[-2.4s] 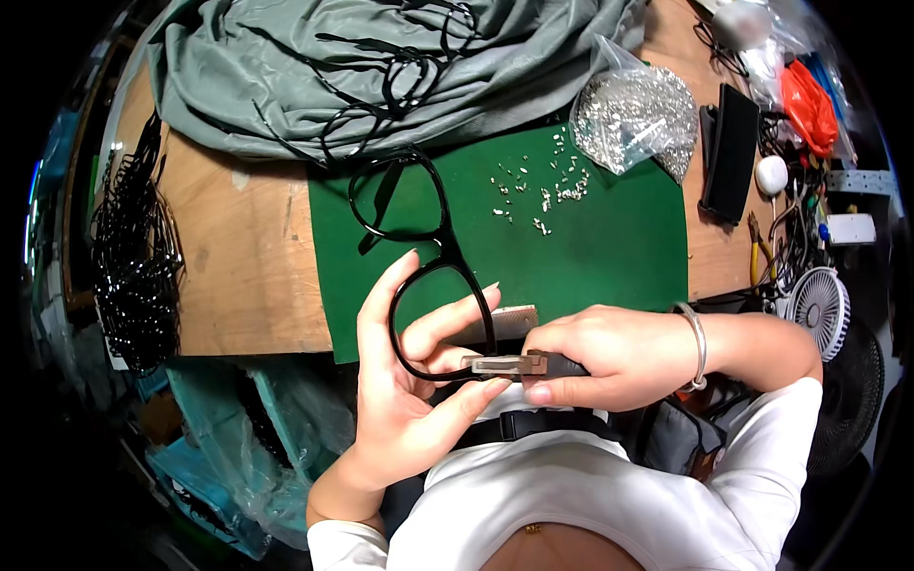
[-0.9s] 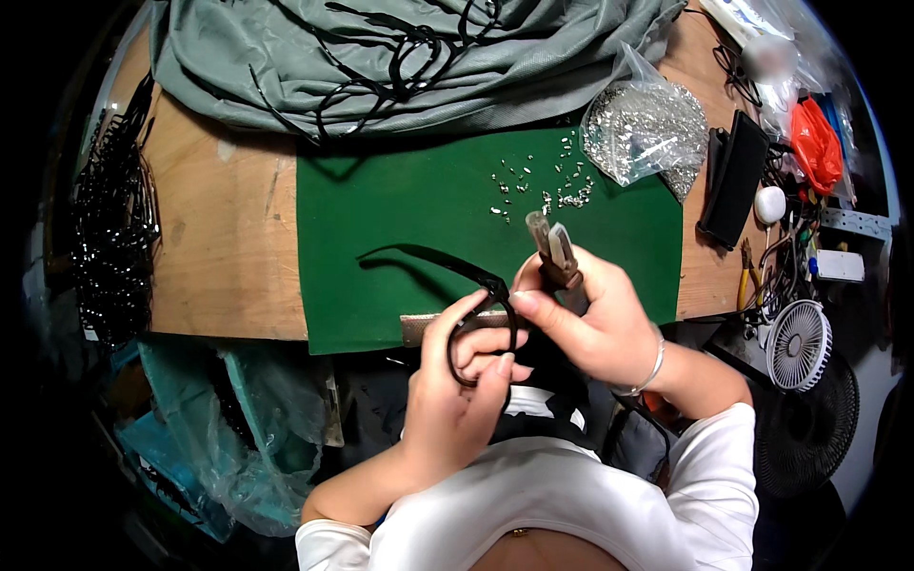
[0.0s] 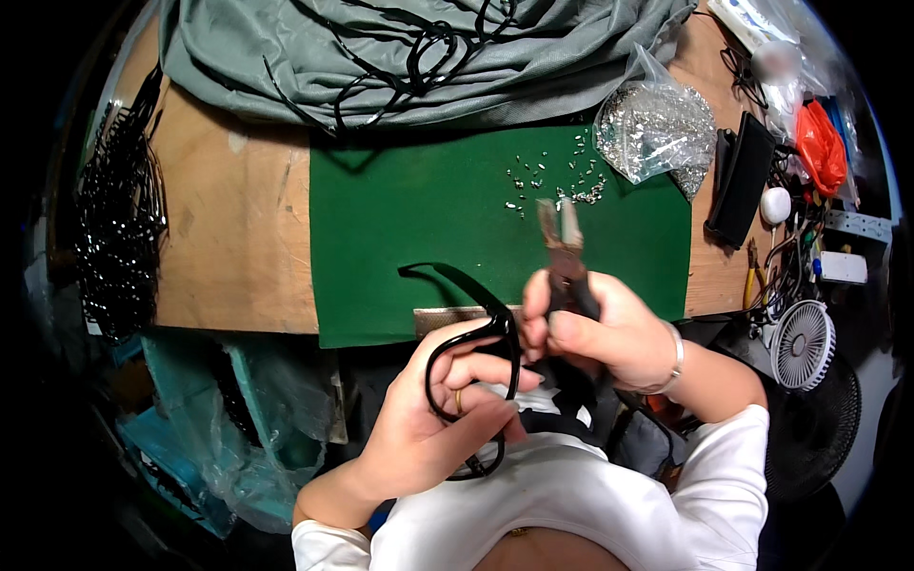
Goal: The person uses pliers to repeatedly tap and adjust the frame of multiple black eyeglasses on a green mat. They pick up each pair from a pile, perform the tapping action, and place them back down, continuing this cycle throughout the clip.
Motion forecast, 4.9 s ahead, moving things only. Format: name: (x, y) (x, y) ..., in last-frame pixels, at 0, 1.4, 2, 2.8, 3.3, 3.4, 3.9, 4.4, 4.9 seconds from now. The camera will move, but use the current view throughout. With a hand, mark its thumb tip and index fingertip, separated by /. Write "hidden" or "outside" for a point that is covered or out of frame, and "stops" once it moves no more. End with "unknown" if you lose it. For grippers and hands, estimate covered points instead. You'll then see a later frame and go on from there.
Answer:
metal pliers with dark handles: (567, 268) (551, 258) (592, 260) (579, 225) (577, 257) (572, 260) (560, 368) (546, 345) (567, 260)
black eyeglass frame: (506, 403) (314, 251) (308, 266) stops
black eyeglass frame: (400, 89) (400, 89) (320, 130) (454, 245) (467, 223) (475, 212) (467, 228) (473, 228) (443, 307)
left hand: (499, 414)/(492, 323) (323, 260)/(317, 230) (287, 69)/(325, 76) (513, 378)/(385, 245) (533, 325)/(437, 246) (537, 327)/(438, 231) (508, 377)/(414, 237) (515, 364)/(431, 233) (479, 393)/(416, 314)
right hand: (544, 319)/(529, 319) (540, 295)/(547, 277) (581, 291)/(584, 277) (574, 259)/(579, 239) (541, 305)/(537, 303) (540, 312)/(536, 310) (550, 409)/(547, 386) (548, 390)/(554, 363) (578, 278)/(579, 239)

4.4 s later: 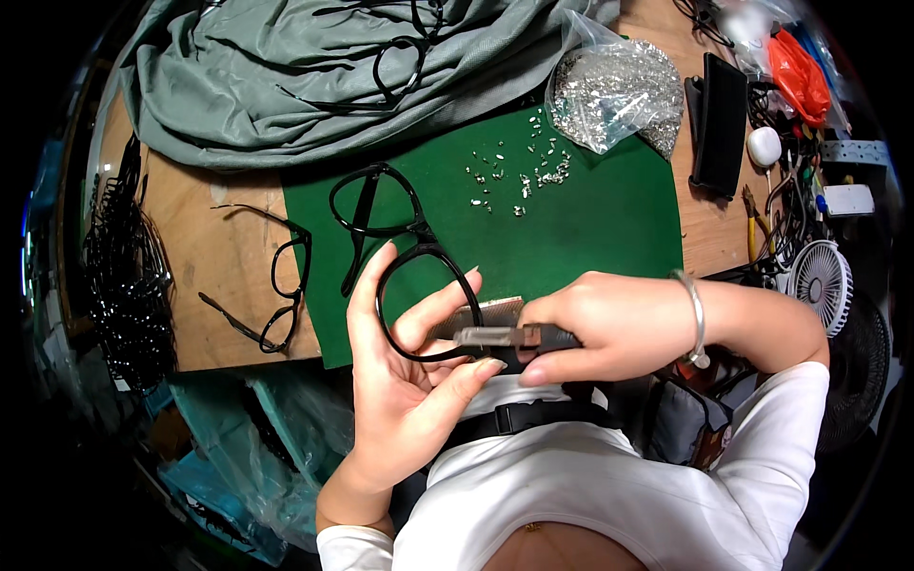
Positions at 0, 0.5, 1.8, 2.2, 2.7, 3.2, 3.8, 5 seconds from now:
metal pliers with dark handles: (530, 337) (547, 246) (520, 238) (547, 254) (522, 280) (513, 280) (527, 347) (545, 253)
black eyeglass frame: (426, 236) (419, 314) (506, 356) (494, 399) (508, 402) (509, 400) (488, 411) (280, 270)
left hand: (489, 362)/(387, 248) (467, 394)/(393, 326) (509, 379)/(486, 306) (488, 410)/(467, 323) (500, 411)/(498, 340) (499, 411)/(496, 341) (476, 426)/(481, 365) (287, 265)/(262, 235)
right hand: (534, 383)/(543, 354) (561, 262)/(555, 222) (487, 292)/(495, 286) (517, 314)/(515, 300) (494, 334)/(506, 327) (493, 339)/(508, 330) (526, 392)/(537, 362) (537, 288)/(542, 267)

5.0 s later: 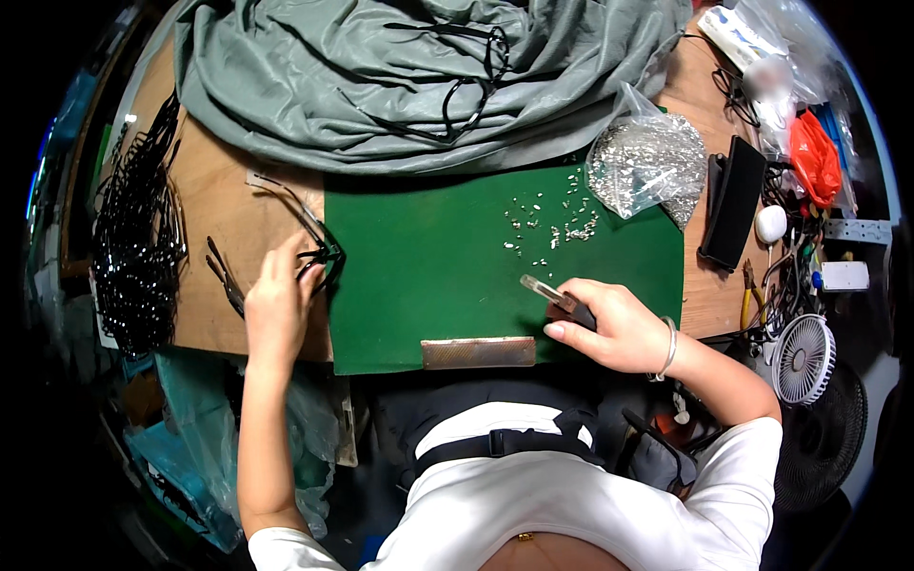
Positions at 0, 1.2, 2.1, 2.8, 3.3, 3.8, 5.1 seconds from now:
metal pliers with dark handles: (564, 301) (558, 270) (564, 307) (566, 379) (545, 380) (545, 317) (543, 278)
black eyeglass frame: (488, 83) (455, 294) (505, 253) (468, 266) (478, 269) (456, 315) (514, 390)
left hand: (318, 266)/(301, 233) (497, 414)/(399, 295) (537, 366)/(470, 270) (509, 405)/(417, 278) (513, 392)/(437, 278) (490, 421)/(422, 320) (510, 405)/(497, 335)
right hand: (554, 331)/(559, 313) (565, 285)/(571, 271) (537, 360)/(536, 354) (559, 411)/(557, 395) (540, 413)/(553, 388) (554, 335)/(555, 279) (511, 326)/(517, 327)

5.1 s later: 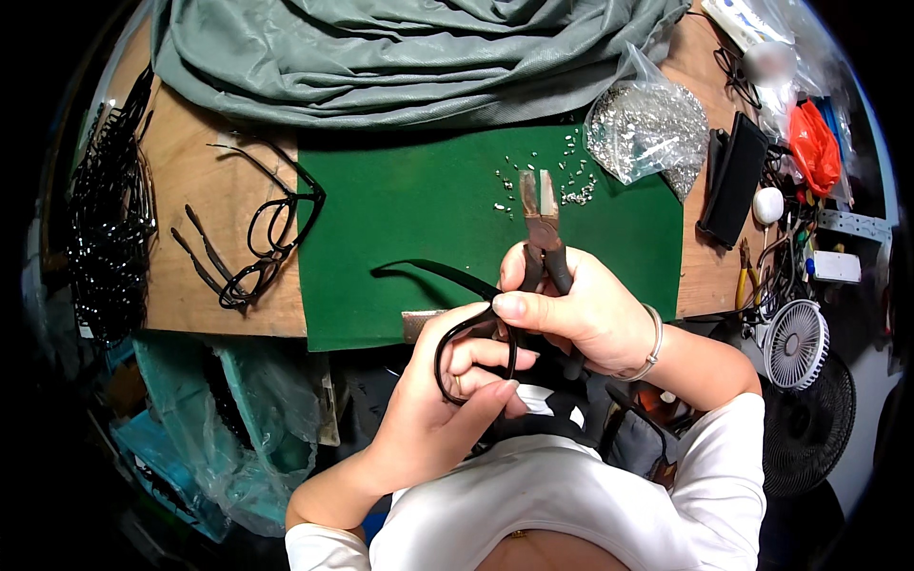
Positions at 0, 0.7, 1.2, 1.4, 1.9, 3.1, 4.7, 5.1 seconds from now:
metal pliers with dark handles: (543, 240) (537, 348) (552, 331) (543, 258) (545, 260) (565, 208) (537, 211) (537, 214)
black eyeglass frame: (507, 368) (490, 409) (504, 407) (502, 394) (288, 219) hidden hidden hidden
black eyeglass frame: hidden hidden hidden hidden hidden hidden (358, 261) (418, 298)
left hand: (503, 386)/(486, 306) (477, 423)/(486, 355) (492, 412)/(496, 339) (498, 397)/(496, 324) (290, 215)/(278, 188) outside (426, 444)/(309, 306) (478, 429)/(348, 307)
right hand: (506, 295)/(511, 297) (534, 388)/(541, 366) (554, 379)/(563, 355) (539, 289)/(547, 262) (538, 285)/(545, 267) (555, 214)/(549, 226) (558, 236)/(559, 218) (545, 238)/(555, 227)

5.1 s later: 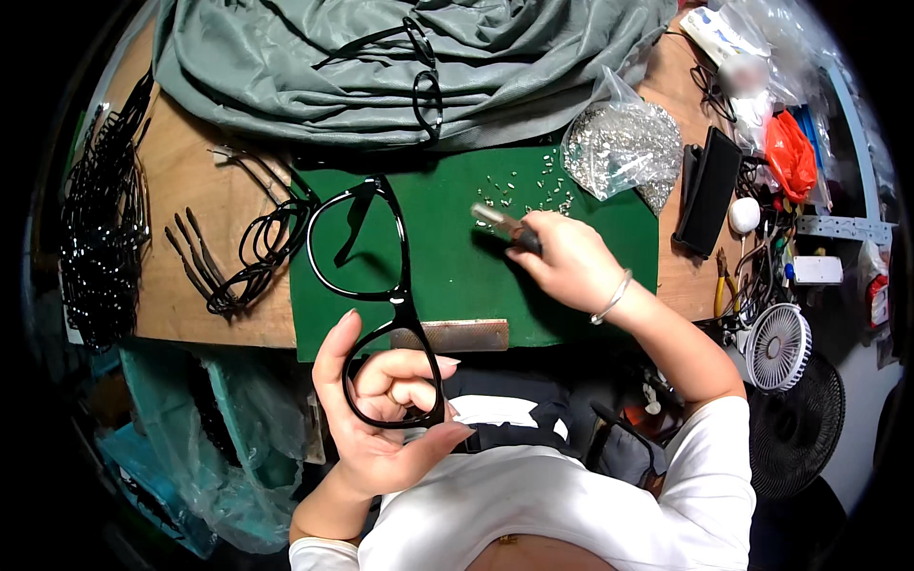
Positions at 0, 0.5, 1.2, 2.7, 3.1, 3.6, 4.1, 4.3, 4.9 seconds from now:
metal pliers with dark handles: (516, 230) (557, 320) (540, 303) (513, 389) (501, 372) (513, 288) (516, 234) (509, 236) (530, 263)
black eyeglass frame: (404, 305) (426, 262) (457, 234) (420, 265) (426, 254) (409, 327) (466, 378) (472, 380) (494, 364)
left hand: (463, 430)/(340, 313) (506, 361)/(406, 283) (512, 362)/(421, 250) (466, 403)/(381, 276) (471, 385)/(387, 266) (452, 404)/(381, 324) (466, 416)/(451, 360) (466, 379)/(469, 372) (496, 383)/(476, 320)
right hand: (524, 253)/(533, 242) (509, 346)/(518, 327) (506, 341)/(514, 343) (514, 423)/(525, 406) (503, 407)/(523, 381) (523, 305)/(528, 250) (530, 256)/(537, 239) (527, 257)/(534, 241) (491, 307)/(495, 314)

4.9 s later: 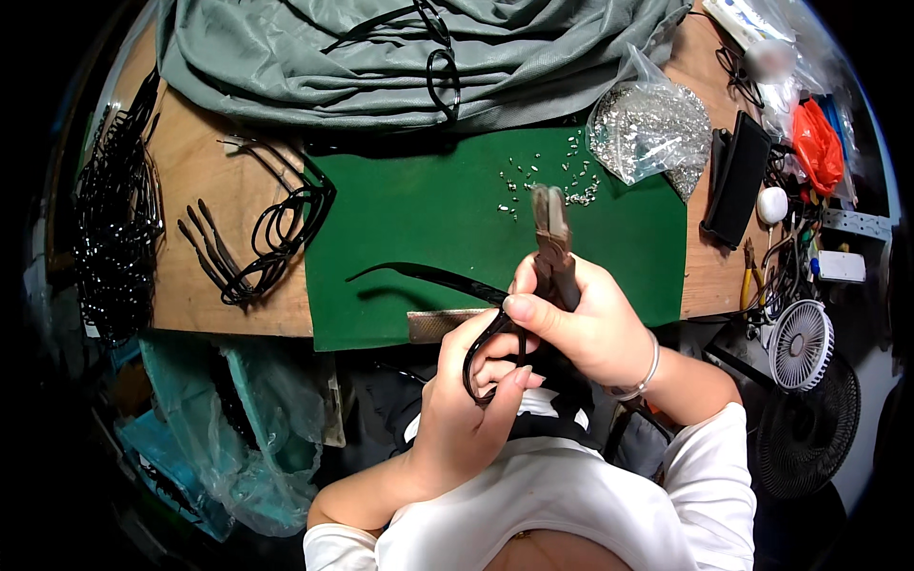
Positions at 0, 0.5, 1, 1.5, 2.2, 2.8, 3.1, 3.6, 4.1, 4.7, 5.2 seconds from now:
metal pliers with dark handles: (554, 253) (569, 277) (528, 353) (551, 306) (543, 258) (548, 278) (564, 256) (509, 207) (579, 279) (570, 279) (530, 357)
black eyeglass frame: (514, 357) (496, 409) (492, 413) (492, 407) (293, 236) hidden hidden hidden hidden hidden hidden
black eyeglass frame: (448, 49) (448, 49) (448, 49) (448, 49) (448, 49) (448, 49) (433, 36) (458, 277) (447, 220) (453, 213) (458, 233)
left hand: (516, 377)/(496, 311) (491, 415)/(483, 338) (482, 423)/(489, 359) (486, 408)/(490, 339) (288, 224)/(275, 199) (409, 130)/(376, 98) (400, 89)/(405, 79) (494, 397)/(392, 285) (522, 321)/(428, 245) (517, 360)/(413, 235) (497, 373)/(407, 247)
right hand: (512, 299)/(516, 306) (535, 337)/(538, 330) (528, 389)/(545, 369) (549, 344)/(557, 315) (532, 284)/(541, 262) (539, 307)/(547, 286) (562, 280)/(568, 263) (532, 234)/(535, 211) (530, 308)/(535, 294) (539, 343)/(537, 335) (531, 387)/(545, 361)

